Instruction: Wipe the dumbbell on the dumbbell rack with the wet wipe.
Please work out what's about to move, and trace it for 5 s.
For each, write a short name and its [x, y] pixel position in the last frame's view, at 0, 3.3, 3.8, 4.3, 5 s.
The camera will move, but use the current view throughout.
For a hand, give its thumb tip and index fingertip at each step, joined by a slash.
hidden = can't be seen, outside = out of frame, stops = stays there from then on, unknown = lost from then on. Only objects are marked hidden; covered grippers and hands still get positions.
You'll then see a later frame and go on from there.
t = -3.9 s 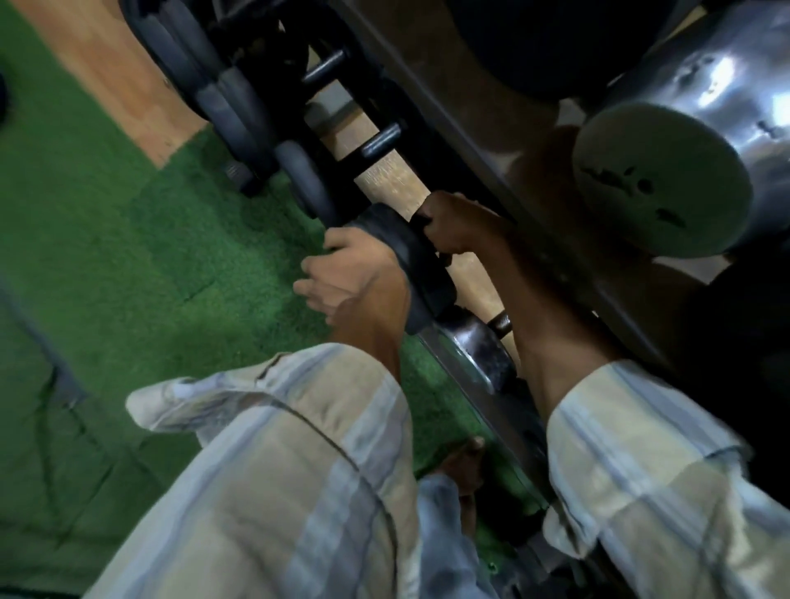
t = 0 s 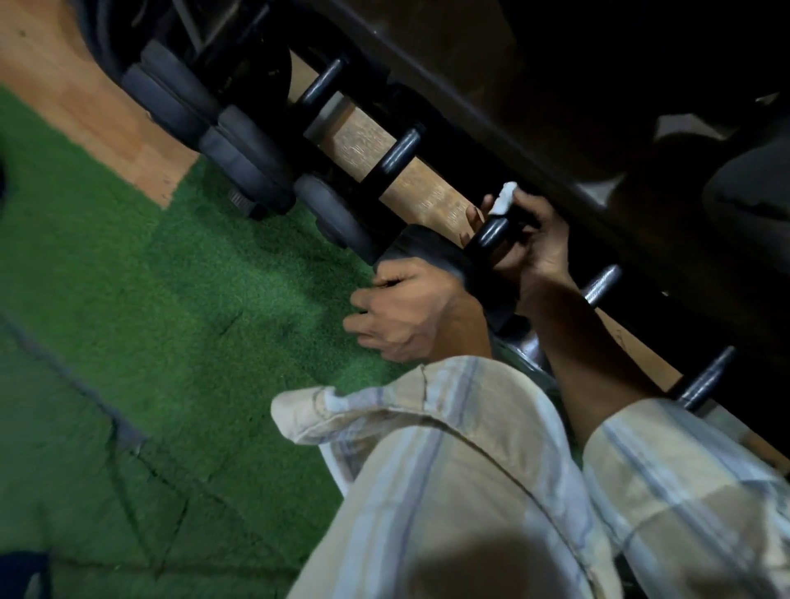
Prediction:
white wet wipe: [504, 199] [396, 192] hidden hidden hidden
left hand: [385, 266]/[389, 280] [378, 276]/[382, 291] [283, 173]/[276, 196] [284, 178]/[273, 197] [288, 178]/[279, 197]
right hand: [518, 203]/[496, 203] [405, 208]/[397, 191] [354, 182]/[361, 179] [375, 205]/[364, 204] [376, 185]/[357, 189]

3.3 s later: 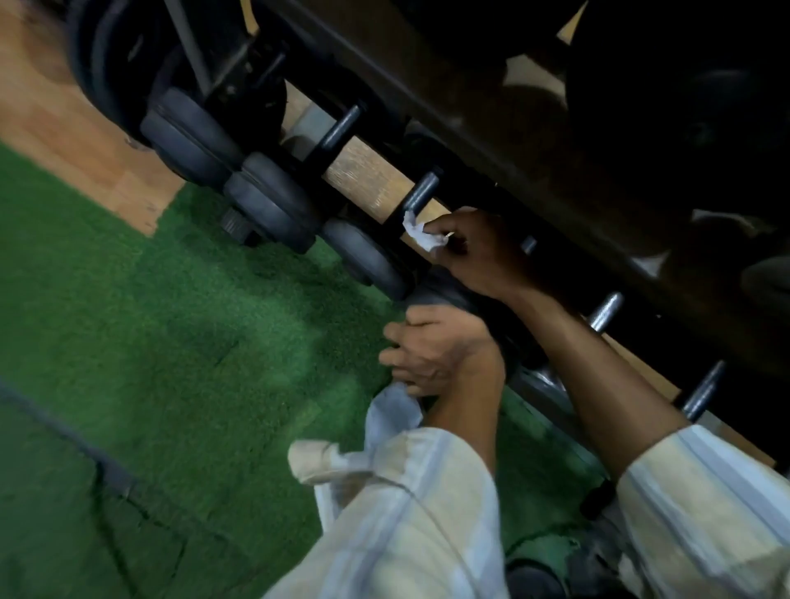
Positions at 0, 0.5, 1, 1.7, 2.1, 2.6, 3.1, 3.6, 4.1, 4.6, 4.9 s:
white wet wipe: [422, 233] hidden hidden hidden [375, 220] [402, 194] [441, 182] [398, 220] [417, 185] [409, 174] [409, 185]
left hand: [412, 314]/[410, 325] [310, 217]/[298, 237] [311, 221]/[297, 238] [315, 222]/[304, 238] stops
right hand: [432, 249]/[422, 232] [379, 223]/[386, 221] [402, 245]/[389, 244] [398, 224]/[384, 230] [354, 212]/[358, 219] [384, 201]/[416, 210] [445, 182]/[444, 194] [400, 222]/[407, 236] [419, 172]/[420, 169] [401, 141]/[409, 157] [396, 171]/[393, 181]

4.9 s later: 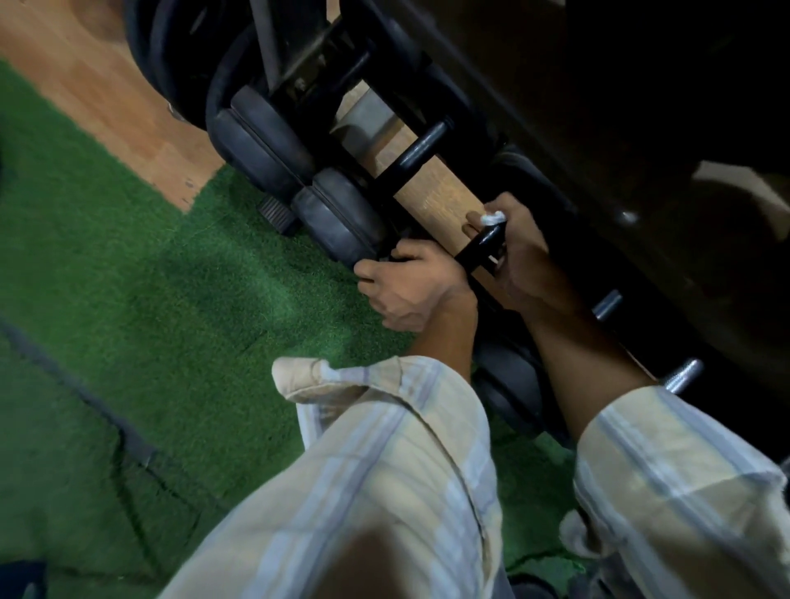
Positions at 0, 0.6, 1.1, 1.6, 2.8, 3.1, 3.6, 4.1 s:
white wet wipe: [492, 220] [480, 237] [508, 205] [520, 235] [367, 177] [373, 178] [381, 179] hidden
left hand: [398, 250]/[377, 264] [398, 251]/[377, 263] [398, 251]/[377, 264] [399, 251]/[380, 265] [289, 212]/[295, 227] [289, 190]/[281, 203] [293, 181]/[275, 199] [293, 180]/[276, 198]
right hand: [483, 205]/[474, 212] [471, 235]/[488, 254] [515, 211]/[518, 206] [514, 204]/[511, 214] [376, 180]/[367, 182] [395, 196]/[379, 192] [391, 233]/[391, 219] [384, 176]/[381, 192]

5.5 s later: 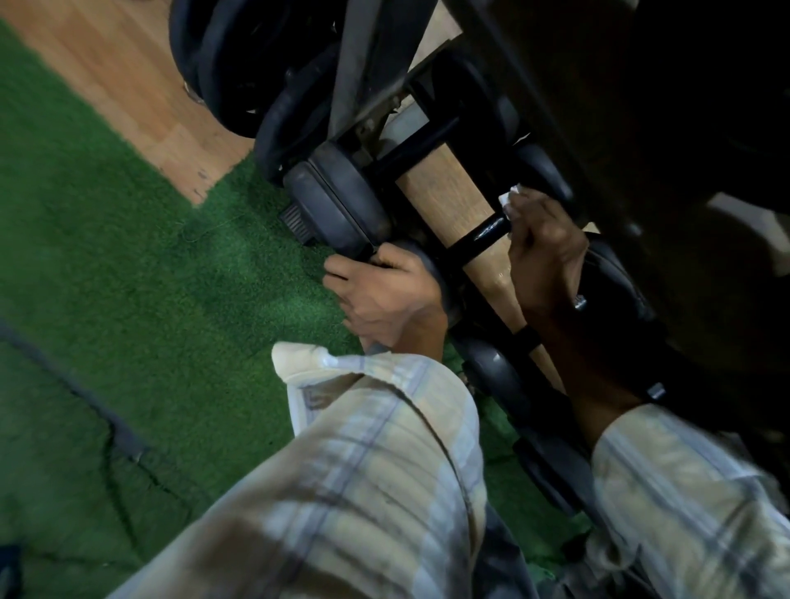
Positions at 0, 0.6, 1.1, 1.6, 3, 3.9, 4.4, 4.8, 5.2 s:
white wet wipe: [509, 200] [516, 209] [504, 196] [470, 224] hidden [426, 217] [412, 203] [402, 192] [391, 181]
left hand: [381, 254]/[351, 263] [379, 254]/[350, 264] [381, 251]/[352, 262] [381, 252]/[350, 264] [383, 254]/[352, 266] [307, 234]/[300, 253] [282, 149]/[259, 167] [280, 142]/[269, 164] [277, 139]/[270, 161]
right hand: [524, 212]/[521, 204] [523, 218]/[525, 210] [524, 213]/[501, 194] [472, 202]/[465, 225] [487, 270]/[491, 251] [438, 216]/[427, 222] [374, 156]/[380, 168] [373, 157]/[382, 166] [398, 199]/[394, 207]

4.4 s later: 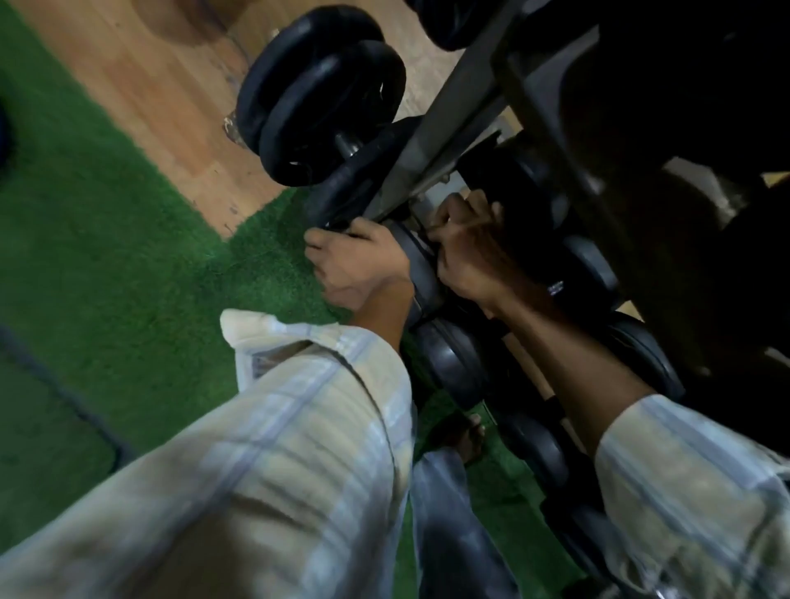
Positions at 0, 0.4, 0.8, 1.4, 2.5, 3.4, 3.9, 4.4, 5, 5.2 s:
white wet wipe: [466, 280] [455, 269] [446, 258] hidden [436, 235] [440, 242] [463, 217] [483, 194] [476, 198] [448, 213]
left hand: [352, 227]/[324, 237] [351, 221]/[335, 235] [350, 219]/[336, 233] [351, 219]/[338, 234] [353, 215]/[340, 232] [355, 218]/[341, 234] [354, 215]/[341, 232] [351, 214]/[341, 233] stops
right hand: [439, 242]/[436, 244] [432, 236]/[435, 240] [451, 274]/[447, 281] [442, 264]/[440, 249] [428, 232]/[463, 242] [446, 240]/[454, 250] unknown

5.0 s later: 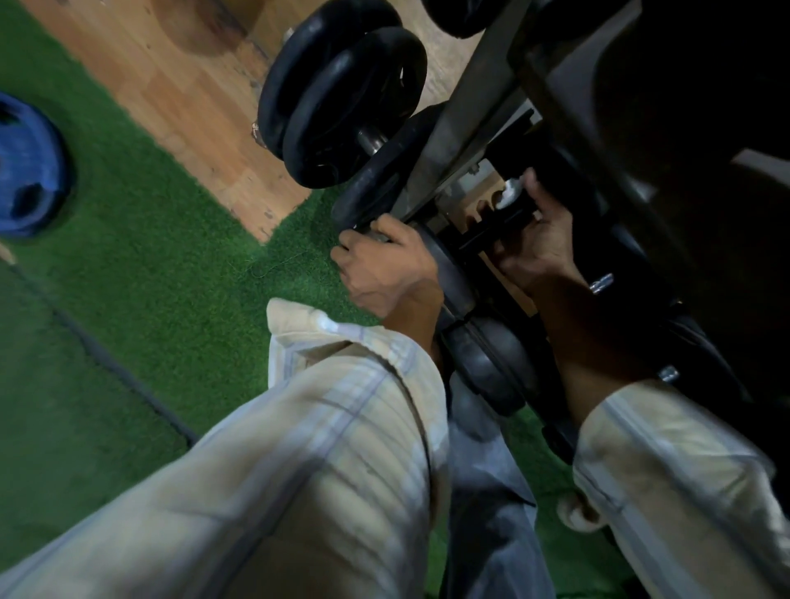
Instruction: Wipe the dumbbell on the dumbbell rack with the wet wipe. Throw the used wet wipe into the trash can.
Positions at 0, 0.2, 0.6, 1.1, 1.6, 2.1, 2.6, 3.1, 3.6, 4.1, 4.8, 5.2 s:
white wet wipe: [510, 193] [479, 212] [491, 247] [527, 176] [506, 188] [537, 216] [502, 224] [465, 234] [490, 284] [501, 443] outside hidden
left hand: [374, 222]/[364, 240] [375, 221]/[365, 239] [374, 222]/[366, 240] [375, 222]/[366, 240] [378, 222]/[368, 239] [378, 223]/[367, 240] [380, 224]/[366, 241] [387, 240]/[364, 253] [383, 287]/[375, 328] [272, 428]/[307, 442] outside outside
right hand: [515, 179]/[498, 188] [484, 203]/[474, 201] [473, 259]/[472, 276] [542, 193]/[544, 174] [524, 201]/[521, 184] [531, 186]/[532, 197] [467, 229]/[465, 261] [476, 220]/[472, 230] [504, 282]/[489, 272] [520, 429]/[495, 473] unknown

